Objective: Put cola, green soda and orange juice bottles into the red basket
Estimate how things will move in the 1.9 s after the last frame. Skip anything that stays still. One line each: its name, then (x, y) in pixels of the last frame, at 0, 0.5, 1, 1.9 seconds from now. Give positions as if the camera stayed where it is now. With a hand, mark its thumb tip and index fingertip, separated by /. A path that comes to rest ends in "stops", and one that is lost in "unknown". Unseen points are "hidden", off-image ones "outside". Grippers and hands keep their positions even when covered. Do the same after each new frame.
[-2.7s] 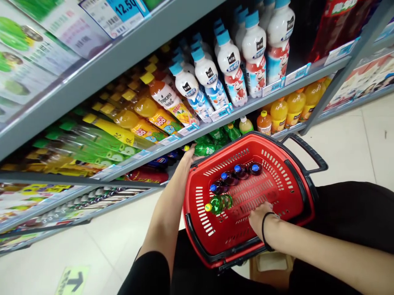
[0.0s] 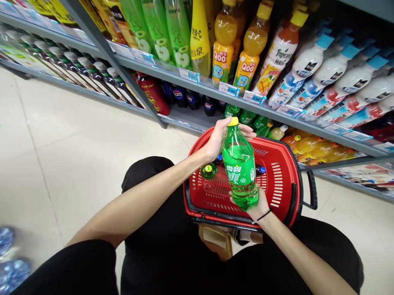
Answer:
green soda bottle with yellow cap: (240, 166) (239, 154) (242, 164) (245, 159)
left hand: (233, 108)/(256, 134) (210, 90)/(244, 114) (219, 96)/(248, 120) (229, 110)/(248, 127)
right hand: (251, 182)/(240, 182) (263, 172)/(248, 171) (249, 190)/(237, 209) (280, 175)/(271, 169)

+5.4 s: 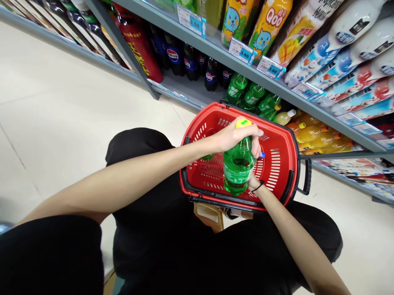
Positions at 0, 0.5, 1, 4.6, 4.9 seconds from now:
green soda bottle with yellow cap: (239, 161) (238, 161) (238, 157) (241, 169) (237, 163)
left hand: (272, 132)/(250, 149) (270, 134)/(248, 149) (270, 124)/(251, 147) (244, 89)/(227, 108) (241, 90)/(228, 102)

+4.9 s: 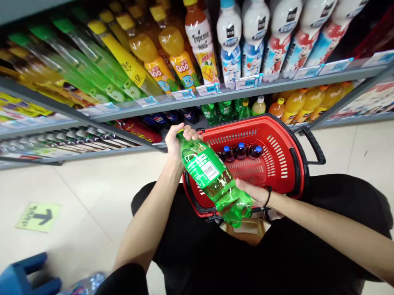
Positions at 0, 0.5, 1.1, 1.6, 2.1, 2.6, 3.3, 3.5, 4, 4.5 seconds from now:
green soda bottle with yellow cap: (211, 175) (229, 168) (227, 161) (230, 159) (234, 165) (240, 168) (232, 162) (227, 166) (230, 167) (233, 173)
left hand: (183, 122)/(180, 136) (213, 129)/(223, 129) (204, 131)/(222, 127) (196, 125)/(212, 118) (199, 133)/(210, 122) (206, 129)/(219, 126) (206, 121)/(220, 126) (212, 128)/(220, 126) (228, 146)/(226, 151) (238, 160)/(237, 166)
right hand: (236, 179)/(220, 196) (237, 196)/(234, 185) (242, 189)/(249, 158) (246, 196)/(239, 169) (254, 158)/(226, 180) (253, 159)/(225, 197) (258, 160)/(228, 173) (242, 187)/(223, 176) unknown

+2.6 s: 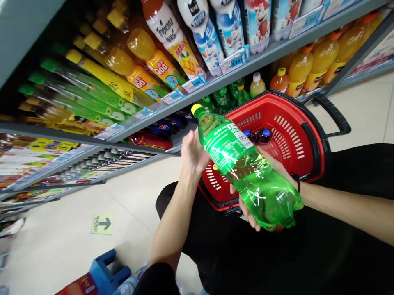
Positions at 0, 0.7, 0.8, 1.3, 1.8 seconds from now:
green soda bottle with yellow cap: (240, 160) (231, 154) (226, 160) (230, 160) (240, 163)
left hand: (193, 127)/(210, 119) (195, 117)/(213, 119) (202, 123)/(212, 119) (223, 138)/(223, 144) (241, 150)/(242, 156)
right hand: (253, 146)/(228, 193) (253, 148)/(227, 168) (241, 181)/(226, 171) unknown

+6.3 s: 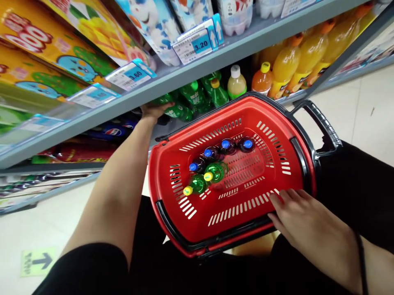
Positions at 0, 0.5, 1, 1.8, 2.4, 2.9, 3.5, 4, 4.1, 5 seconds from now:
green soda bottle with yellow cap: (174, 107) (128, 138) outside (74, 231) (202, 185) (197, 189) (196, 187) (191, 194) stops
right hand: (272, 211)/(268, 203) (274, 208)/(273, 196) (271, 203)/(272, 197) unknown

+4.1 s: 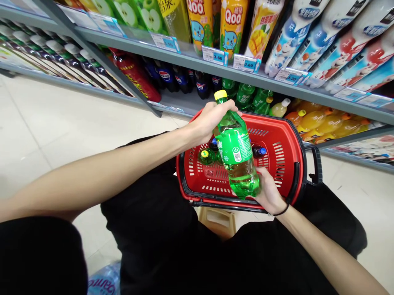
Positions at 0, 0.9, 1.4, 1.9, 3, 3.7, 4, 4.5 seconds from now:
green soda bottle with yellow cap: (236, 147) (236, 148) (239, 150) (239, 159) (235, 149) (237, 140) (241, 152) (237, 142)
left hand: (239, 107)/(237, 110) (241, 109)/(239, 113) (241, 97)/(245, 117) (258, 122)/(258, 139) (249, 92)/(247, 117) (228, 80)/(229, 98) (246, 87)/(241, 105) (238, 90)/(232, 105)
right hand: (252, 168)/(245, 172) (251, 170)/(245, 173) (252, 169)/(246, 171) (250, 172)/(240, 174) (250, 168)/(238, 171) (263, 163)/(243, 175) (260, 181)/(235, 203) (262, 166)/(247, 167)

